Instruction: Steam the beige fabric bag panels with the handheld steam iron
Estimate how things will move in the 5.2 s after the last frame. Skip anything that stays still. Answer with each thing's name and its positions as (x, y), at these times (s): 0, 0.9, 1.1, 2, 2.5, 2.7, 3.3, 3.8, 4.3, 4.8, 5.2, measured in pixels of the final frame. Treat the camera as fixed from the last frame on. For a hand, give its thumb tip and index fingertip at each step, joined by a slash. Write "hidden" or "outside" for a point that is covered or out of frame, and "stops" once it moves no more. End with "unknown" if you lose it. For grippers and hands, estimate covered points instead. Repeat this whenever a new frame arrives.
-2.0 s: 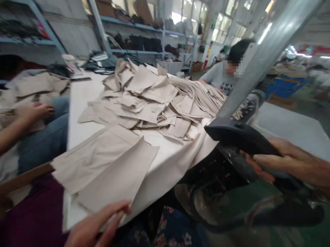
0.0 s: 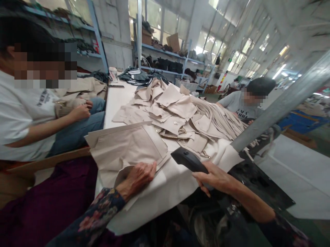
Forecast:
black handheld steam iron: (192, 163) (160, 130) (154, 125) (275, 167) outside outside (266, 185) (271, 182) (256, 177) (200, 182) (183, 162)
beige fabric bag panel: (129, 156) (127, 154) (127, 153) (98, 162) stops
beige fabric bag panel with gold zipper: (195, 143) (195, 143) (195, 143) (195, 143) (195, 143) (195, 143) (195, 143) (190, 137) (171, 107) (148, 154) (145, 153)
right hand: (192, 174)/(199, 182) (158, 135)/(162, 139) (151, 129)/(157, 134) (276, 178)/(290, 191) outside outside (267, 194)/(270, 201) (271, 191)/(275, 203) (256, 190)/(264, 202) (205, 197)/(210, 201) (185, 171)/(190, 176)

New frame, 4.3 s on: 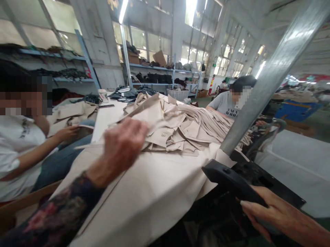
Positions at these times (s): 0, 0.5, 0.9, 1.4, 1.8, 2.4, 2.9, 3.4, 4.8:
black handheld steam iron: (236, 185) (181, 199) (164, 178) (168, 188) (171, 191) (163, 153) (160, 146) (156, 148) outside
beige fabric bag panel with gold zipper: (142, 122) (132, 173) (129, 172) (130, 172) (134, 168) (142, 176) (155, 190) (156, 195) (157, 185)
left hand: (145, 131)/(145, 127) (144, 207)/(144, 193) (144, 206)/(145, 192) (145, 206)/(147, 193) (141, 159)/(143, 159) (144, 149)/(150, 149) (149, 156)/(154, 152) (147, 160)/(153, 154) (151, 160)/(150, 158)
right hand: (236, 201)/(248, 214) (185, 218)/(191, 222) (165, 189)/(171, 193) (169, 203)/(176, 207) (174, 205)/(180, 209) (165, 165)/(170, 169) (160, 157)/(166, 163) (154, 158)/(160, 165) outside

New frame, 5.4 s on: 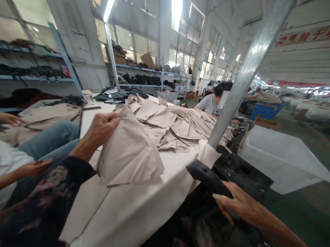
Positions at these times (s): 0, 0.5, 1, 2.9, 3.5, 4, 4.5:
black handheld steam iron: (210, 180) (204, 183) (175, 176) (174, 169) (167, 160) (173, 161) (170, 160)
beige fabric bag panel with gold zipper: (129, 151) (131, 157) (131, 162) (130, 167) (129, 165) (128, 164) hidden
left hand: (122, 119)/(126, 119) (152, 171)/(158, 169) (149, 189)/(154, 191) (154, 171)/(160, 167) unknown
right hand: (212, 195)/(218, 203) (207, 199)/(212, 207) (177, 186)/(183, 191) (176, 180)/(183, 187) (168, 172)/(175, 180) (173, 172)/(181, 180) (171, 170)/(177, 175)

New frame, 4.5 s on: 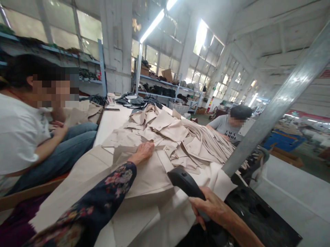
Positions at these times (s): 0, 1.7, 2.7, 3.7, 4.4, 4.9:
black handheld steam iron: (188, 185) (215, 211) (180, 175) (199, 174) (213, 231) (207, 199)
right hand: (189, 199)/(194, 207) (217, 236)/outside (177, 182)/(181, 189) (197, 181)/(204, 189) outside (207, 215)/(213, 228)

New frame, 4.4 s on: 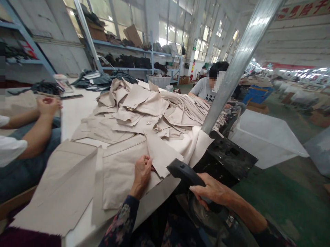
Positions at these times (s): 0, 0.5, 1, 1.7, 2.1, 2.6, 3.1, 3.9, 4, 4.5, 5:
black handheld steam iron: (188, 176) (182, 156) (201, 190) (178, 179) (194, 178) (203, 189) (209, 188) (184, 180) (173, 177) (147, 165) (151, 167)
beige fabric bag panel with gold zipper: (134, 172) (133, 172) (135, 171) (135, 168) (138, 168) (138, 174) (78, 149) (119, 163) (118, 163) (114, 162) (114, 163)
left hand: (153, 158)/(152, 162) (154, 160)/(154, 161) (162, 155)/(159, 158) (162, 154)/(160, 156) (161, 153)/(159, 155) (111, 159)/(103, 158) (55, 112)/(58, 114) (136, 178)/(143, 175) (137, 178)/(142, 176) (135, 177)/(135, 186) (134, 177)/(134, 186)
right hand: (191, 189)/(197, 194) (182, 167)/(188, 174) (205, 209)/(207, 212) (183, 195)/(184, 196) (195, 195)/(198, 198) (209, 206)/(206, 205) (214, 203)/(209, 194) (188, 195)/(191, 198) (176, 192)/(178, 193) (148, 176)/(154, 179) (151, 178)/(157, 180)

